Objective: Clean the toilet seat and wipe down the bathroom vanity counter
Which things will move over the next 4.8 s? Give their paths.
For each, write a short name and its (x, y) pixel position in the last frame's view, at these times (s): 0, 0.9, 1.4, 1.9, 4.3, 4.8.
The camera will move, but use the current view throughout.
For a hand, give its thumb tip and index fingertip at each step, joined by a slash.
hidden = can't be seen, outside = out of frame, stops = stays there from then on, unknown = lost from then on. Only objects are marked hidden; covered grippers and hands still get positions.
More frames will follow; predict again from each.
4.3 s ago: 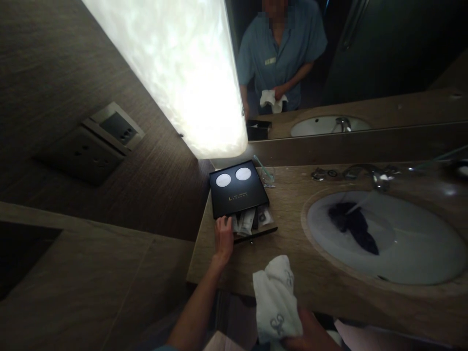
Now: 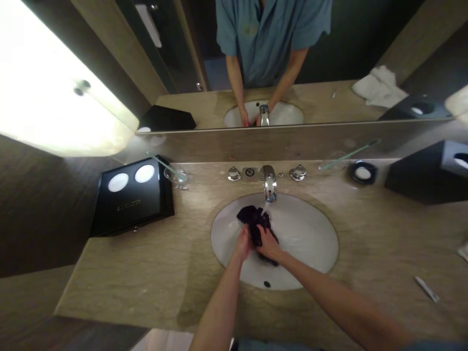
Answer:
purple cleaning cloth: (256, 223) (268, 217) (264, 229) (258, 221) (269, 242) (266, 239)
right hand: (258, 247)/(257, 227) (274, 227)/(270, 214) (248, 247)/(247, 243) (274, 214)/(275, 213) (258, 248)/(257, 243) (271, 251)/(267, 228)

